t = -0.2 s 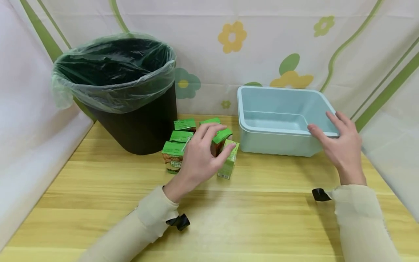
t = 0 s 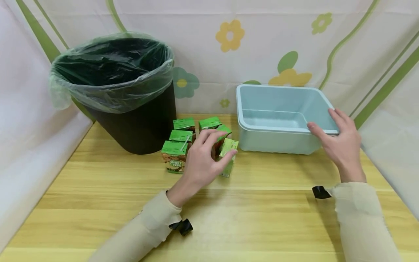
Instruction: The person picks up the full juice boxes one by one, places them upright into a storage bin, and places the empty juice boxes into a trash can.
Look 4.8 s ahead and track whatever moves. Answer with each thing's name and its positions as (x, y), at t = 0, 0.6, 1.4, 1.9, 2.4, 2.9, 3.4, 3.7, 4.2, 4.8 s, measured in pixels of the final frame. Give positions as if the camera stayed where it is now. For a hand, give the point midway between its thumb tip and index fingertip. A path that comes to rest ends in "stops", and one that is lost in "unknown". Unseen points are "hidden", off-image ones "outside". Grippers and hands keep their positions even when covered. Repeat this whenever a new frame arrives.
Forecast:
light green juice box: (228, 157) (229, 154) (232, 155) (232, 155) (235, 151) (235, 138) (230, 117) (232, 106) (244, 96) (260, 90)
left hand: (232, 143) (233, 153) (231, 155) (232, 156) (234, 152) (231, 139) (225, 117) (228, 106) (241, 91) (258, 84)

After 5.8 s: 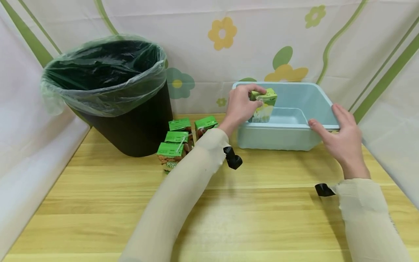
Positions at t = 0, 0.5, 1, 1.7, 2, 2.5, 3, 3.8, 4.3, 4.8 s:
light green juice box: (264, 106) (265, 107) (266, 111) (270, 118) (267, 118) (256, 119) stops
left hand: (266, 96) (268, 98) (268, 103) (269, 116) (267, 117) (265, 106) (244, 97) (219, 119) (218, 130) (220, 137)

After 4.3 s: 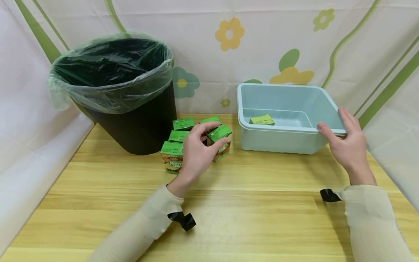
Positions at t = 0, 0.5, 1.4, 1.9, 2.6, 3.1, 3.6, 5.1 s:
green and brown juice box: (221, 142) (222, 141) (222, 142) (223, 143) (224, 142) (226, 125) (226, 104) (267, 99)
left hand: (223, 131) (225, 138) (225, 139) (225, 138) (225, 137) (224, 122) (222, 96) (269, 88)

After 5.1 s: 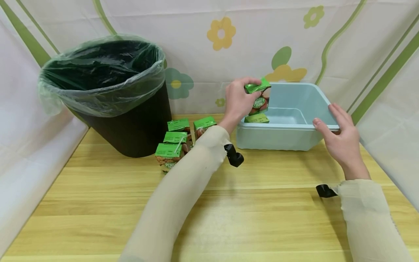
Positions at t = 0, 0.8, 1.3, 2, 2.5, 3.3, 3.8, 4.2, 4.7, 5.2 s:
green and brown juice box: (259, 97) (262, 104) (264, 108) (253, 113) stops
green and brown juice box: (204, 127) (204, 127) (204, 127) (204, 127) (204, 127) (204, 127) (204, 127) (204, 127) (208, 130) (213, 133)
left hand: (262, 86) (265, 97) (266, 107) (265, 109) (258, 93) (229, 101) (224, 112) (222, 115) (221, 120) (226, 127)

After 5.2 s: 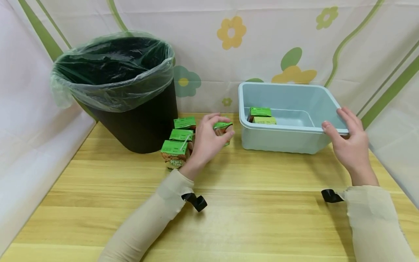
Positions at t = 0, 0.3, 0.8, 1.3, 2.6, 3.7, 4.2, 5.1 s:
green and brown juice box: (223, 132) (225, 131) (226, 132) (226, 132) (228, 115) (240, 83) (258, 81) (264, 89)
left hand: (232, 127) (234, 129) (230, 129) (229, 129) (228, 114) (239, 82) (257, 76) (265, 81)

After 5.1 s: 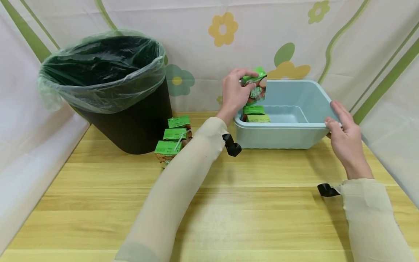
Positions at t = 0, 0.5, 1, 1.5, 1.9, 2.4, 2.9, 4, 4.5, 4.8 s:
green and brown juice box: (256, 86) (256, 93) (257, 97) (258, 101) (248, 102) stops
left hand: (258, 78) (259, 88) (261, 94) (260, 101) (258, 98) (259, 85) (241, 71) (73, 71) (60, 69) (64, 71)
right hand: (335, 108) (335, 109) (334, 109) (334, 110) (333, 110) (334, 110) (333, 110) (333, 110) (320, 95) (253, 109)

